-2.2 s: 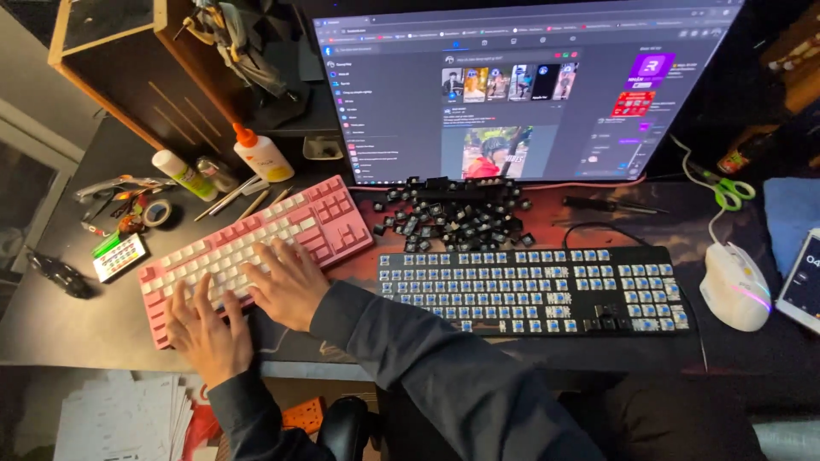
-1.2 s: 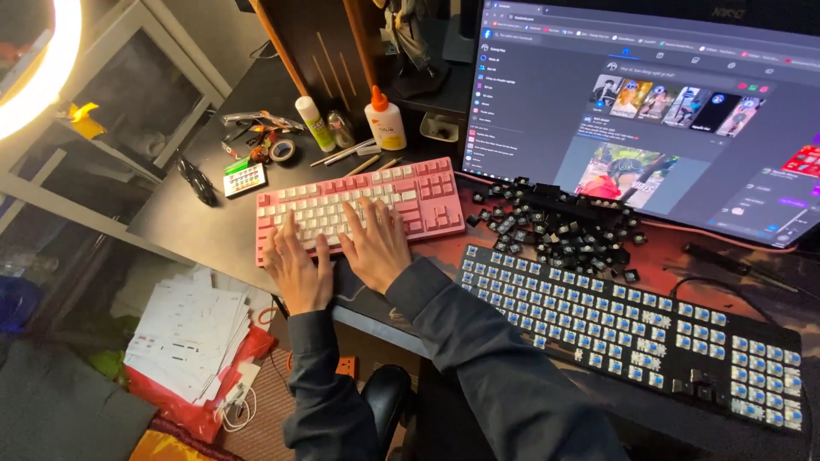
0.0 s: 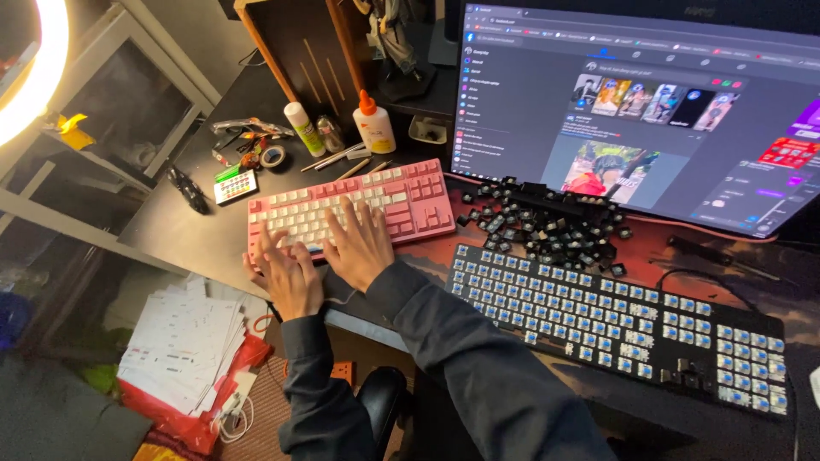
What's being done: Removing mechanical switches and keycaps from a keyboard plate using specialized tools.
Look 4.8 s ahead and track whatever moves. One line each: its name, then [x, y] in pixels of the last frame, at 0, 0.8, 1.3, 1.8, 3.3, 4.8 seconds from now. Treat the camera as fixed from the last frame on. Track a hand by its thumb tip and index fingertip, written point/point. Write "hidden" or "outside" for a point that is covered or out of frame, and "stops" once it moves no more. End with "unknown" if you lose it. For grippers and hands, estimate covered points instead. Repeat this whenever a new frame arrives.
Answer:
left hand: [300, 245]/[265, 222] [305, 248]/[276, 225] [354, 251]/[340, 230] [491, 326]/[485, 269] [493, 331]/[497, 271] [492, 339]/[495, 273]
right hand: [321, 241]/[328, 215] [334, 267]/[348, 257] [596, 425]/[598, 408] [674, 396]/[676, 365] [655, 287]/[642, 231] [676, 394]/[672, 364]

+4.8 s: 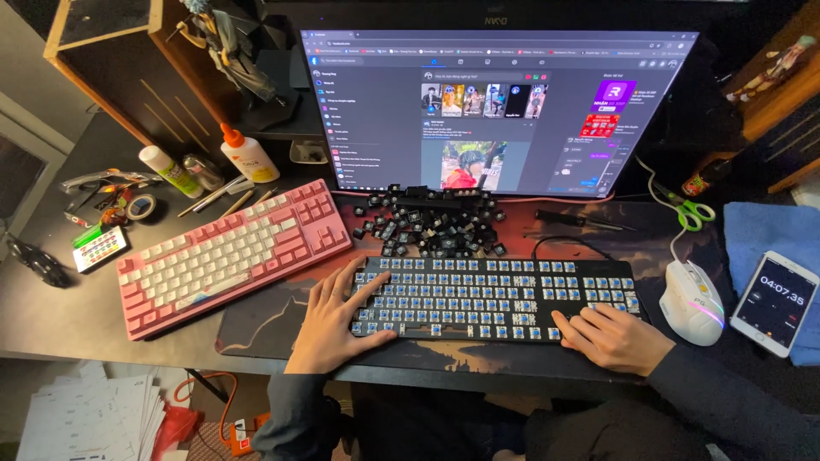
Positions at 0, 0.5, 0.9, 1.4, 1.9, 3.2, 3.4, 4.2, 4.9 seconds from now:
right hand: [562, 344]/[553, 319] [561, 315]/[574, 313] [549, 298]/[562, 310] [542, 306]/[548, 308] [479, 224]/[479, 193] [541, 318]/[548, 315] [543, 315]/[552, 319] [504, 273]/[485, 234] [582, 348]/[579, 326]

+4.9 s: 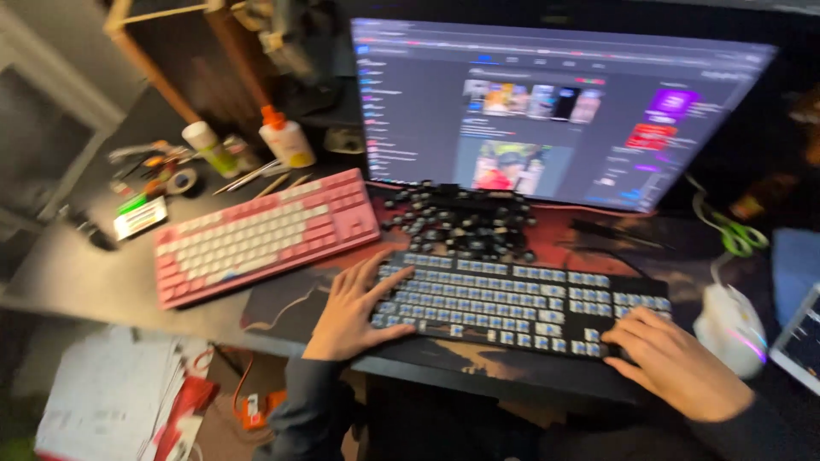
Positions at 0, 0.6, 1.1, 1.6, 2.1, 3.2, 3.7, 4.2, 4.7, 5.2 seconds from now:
black-handled screwdriver: [612, 232] [612, 232] [612, 232] [612, 232] [612, 232] [612, 232] [612, 232] [612, 232] [612, 232] [578, 228]
left hand: [413, 328]/[410, 269] [413, 328]/[411, 268] [415, 329]/[411, 269] [412, 344]/[390, 254] [410, 357]/[395, 263] [414, 347]/[401, 267] [416, 352]/[401, 269] [415, 351]/[399, 267] [380, 310]/[374, 268] [160, 199]/[170, 201]
right hand: [606, 365]/[605, 342] [607, 363]/[610, 350] [611, 363]/[611, 342] [557, 272]/[534, 239] [445, 286]/[472, 290] outside/[618, 450] [667, 418]/[644, 393] unknown

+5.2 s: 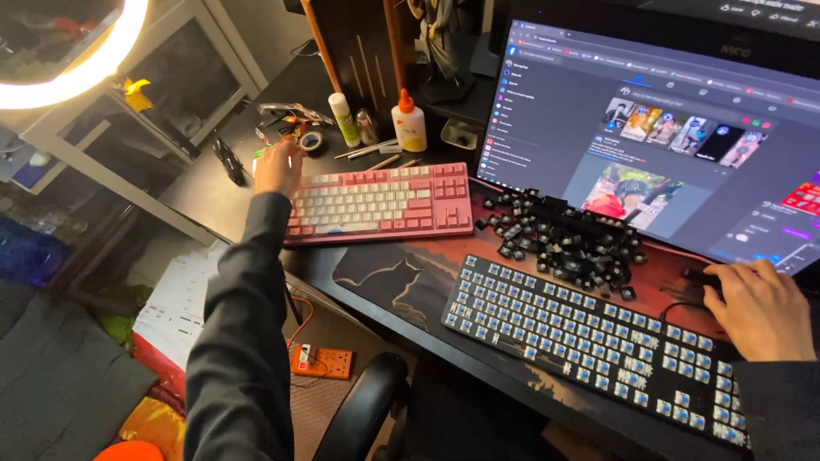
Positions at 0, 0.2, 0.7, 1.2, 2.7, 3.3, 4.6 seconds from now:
black-handled screwdriver: [702, 278] [715, 272] [774, 317] hidden [772, 299] outside outside
left hand: [298, 151]/[304, 154] [288, 157]/[301, 152] [272, 162]/[268, 139] [277, 156]/[286, 133] [444, 311]/[470, 249] [447, 316]/[468, 257] [450, 319]/[471, 257]
right hand: [711, 290]/[713, 270] [714, 283]/[712, 254] [738, 309]/[740, 318] [660, 451]/[631, 414] [759, 308]/[779, 286] outside outside

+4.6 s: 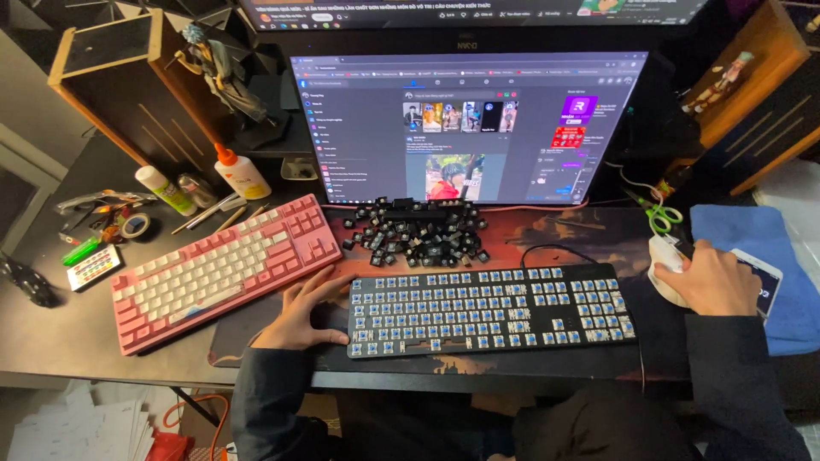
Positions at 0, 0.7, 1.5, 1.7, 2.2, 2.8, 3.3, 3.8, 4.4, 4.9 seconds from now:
black-handled screwdriver: [685, 251] [593, 229] [397, 280] [389, 258] [366, 258] [359, 276] [357, 275] [335, 287] hidden hidden
black tweezers: hidden [568, 226] [356, 280] [343, 275] [320, 309] [323, 313] [321, 313] hidden hidden hidden
left hand: [348, 344]/[348, 278] [348, 343]/[347, 278] [380, 298]/[382, 260] [343, 300]/[351, 276] [316, 311]/[320, 306] stops
right hand: [655, 267]/[694, 272] [590, 236]/[589, 218] [367, 289]/[357, 280] [361, 272]/[351, 260] [351, 264]/[337, 264] [342, 284]/[347, 280] [337, 285]/[345, 282] [333, 298]/[335, 294] [339, 289]/[323, 271] [352, 287]/[343, 290]

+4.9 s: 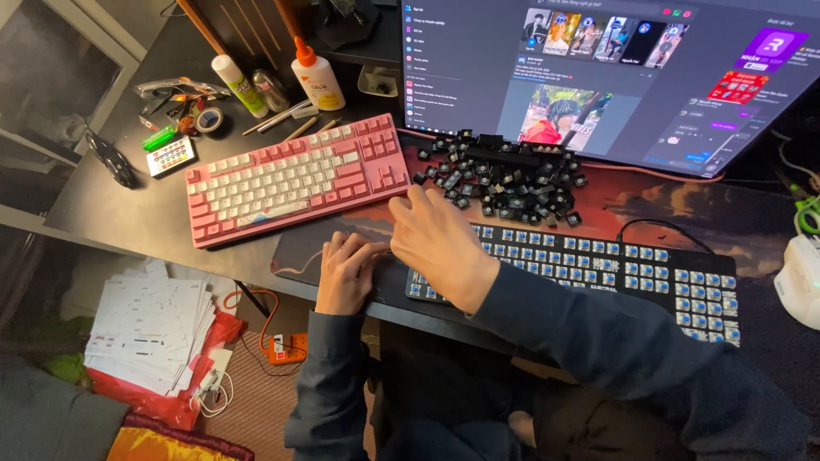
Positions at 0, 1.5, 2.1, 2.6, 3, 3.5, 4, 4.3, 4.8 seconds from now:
right hand: [425, 232]/[415, 233] [413, 223]/[414, 232] [427, 228]/[426, 244] [420, 218]/[421, 232] [407, 228]/[409, 237] [421, 225]/[419, 233] [420, 244]/[425, 239] [432, 237]/[429, 235] [409, 234]/[417, 236]

